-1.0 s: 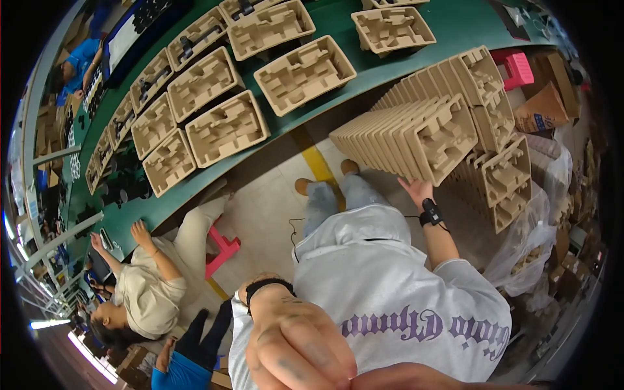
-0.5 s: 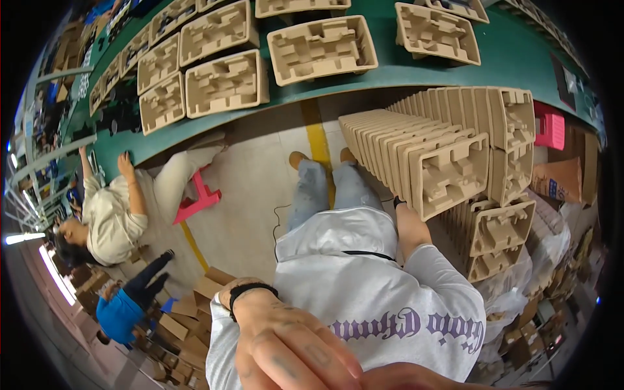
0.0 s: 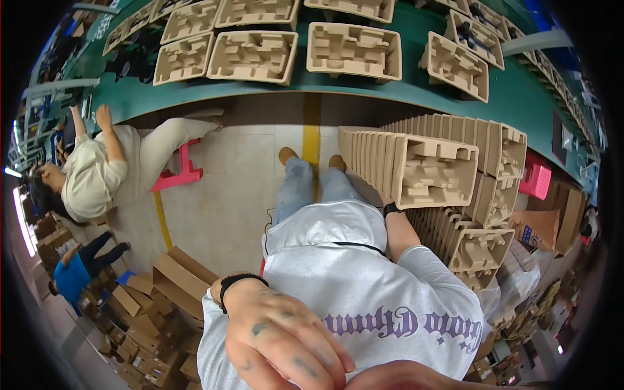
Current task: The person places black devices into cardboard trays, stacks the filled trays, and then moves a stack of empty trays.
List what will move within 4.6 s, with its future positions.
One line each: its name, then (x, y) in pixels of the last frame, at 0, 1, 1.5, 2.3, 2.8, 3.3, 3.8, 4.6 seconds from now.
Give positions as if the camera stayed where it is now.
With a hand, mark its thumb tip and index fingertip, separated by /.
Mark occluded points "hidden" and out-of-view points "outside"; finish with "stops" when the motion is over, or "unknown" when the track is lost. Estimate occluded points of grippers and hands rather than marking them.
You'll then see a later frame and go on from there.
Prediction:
black cylindrical device: (140, 70) (140, 70) (140, 70) (135, 49) (188, 23) (175, 20) stops
black cylindrical device: hidden (156, 37) (156, 37) (156, 37) (156, 37) (136, 45) (187, 64) hidden
black cylindrical device: hidden (131, 53) (131, 53) (131, 53) (131, 53) (131, 53) (131, 53) (144, 62)
left hand: outside/(280, 387) outside (152, 113)/(161, 106) (142, 66)/(135, 68) (189, 31)/(189, 22) (135, 51)/(125, 50) (169, 74)/(173, 61) (144, 65)/(154, 59)
right hand: (396, 181)/(389, 174) (402, 151)/(396, 150) (341, 166)/(340, 167) (153, 38)/(151, 17) (207, 25)/(203, 18) (172, 48)/(178, 39) (187, 70)/(179, 58) (145, 69)/(152, 43)

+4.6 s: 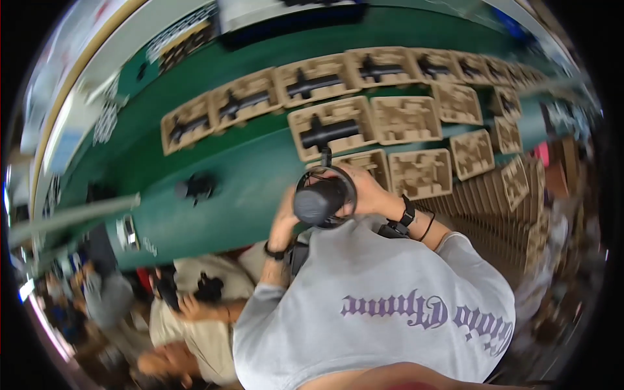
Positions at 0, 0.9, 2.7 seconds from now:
black cylindrical device: (321, 198) (413, 125) hidden
black cylindrical device: (197, 186) (369, 180) hidden
left hand: (312, 200)/(308, 186) (345, 179)/(362, 188) (475, 294)/(479, 294)
right hand: (337, 209)/(329, 173) (373, 199)/(375, 161) (398, 314)/(394, 312)

